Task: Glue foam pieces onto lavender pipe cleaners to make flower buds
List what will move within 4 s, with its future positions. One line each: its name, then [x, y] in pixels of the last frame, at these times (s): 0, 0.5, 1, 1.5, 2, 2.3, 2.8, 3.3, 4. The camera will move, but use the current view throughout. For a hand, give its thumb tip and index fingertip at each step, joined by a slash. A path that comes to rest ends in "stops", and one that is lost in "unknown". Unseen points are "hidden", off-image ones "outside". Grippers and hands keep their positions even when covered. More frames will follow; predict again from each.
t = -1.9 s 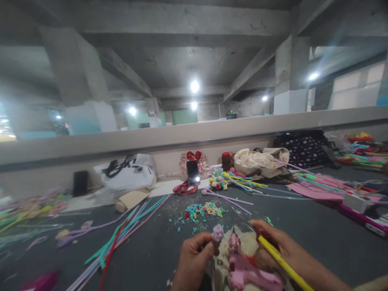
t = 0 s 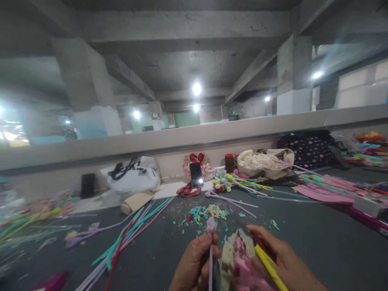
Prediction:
scissors with yellow and red handles: [256, 248] [251, 248] [251, 235] [235, 234] [249, 226] [239, 233] [237, 236] [249, 237] [240, 245]
lavender pipe cleaner with flower bud: [212, 240] [213, 242] [211, 239] [216, 241] [234, 234] [224, 241] [216, 239] [206, 232] [214, 235]
left hand: [211, 234]/[215, 242] [214, 236]/[218, 243] [215, 238]/[214, 241] [219, 239]/[222, 241] [223, 243]/[222, 267] [220, 237]/[223, 253] [219, 236]/[222, 246] [209, 231]/[209, 235] [217, 238]/[217, 247]
right hand: [253, 257]/[244, 235] [249, 259]/[241, 236] [245, 252]/[241, 231] [219, 247]/[222, 232] [235, 245]/[236, 231] [225, 256]/[226, 234] [227, 246]/[226, 231] [242, 248]/[238, 230] [245, 264]/[240, 236]

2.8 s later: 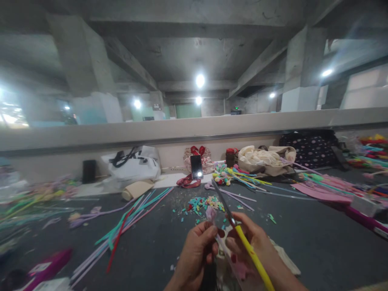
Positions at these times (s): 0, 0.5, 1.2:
scissors with yellow and red handles: [236, 226] [248, 228] [238, 235]
lavender pipe cleaner with flower bud: [215, 228] [206, 221] [213, 224]
left hand: [218, 226]/[220, 235] [209, 220]/[208, 224] [217, 227]/[216, 236]
right hand: [227, 235]/[226, 221] [240, 238]/[237, 221] [242, 252]/[239, 227]

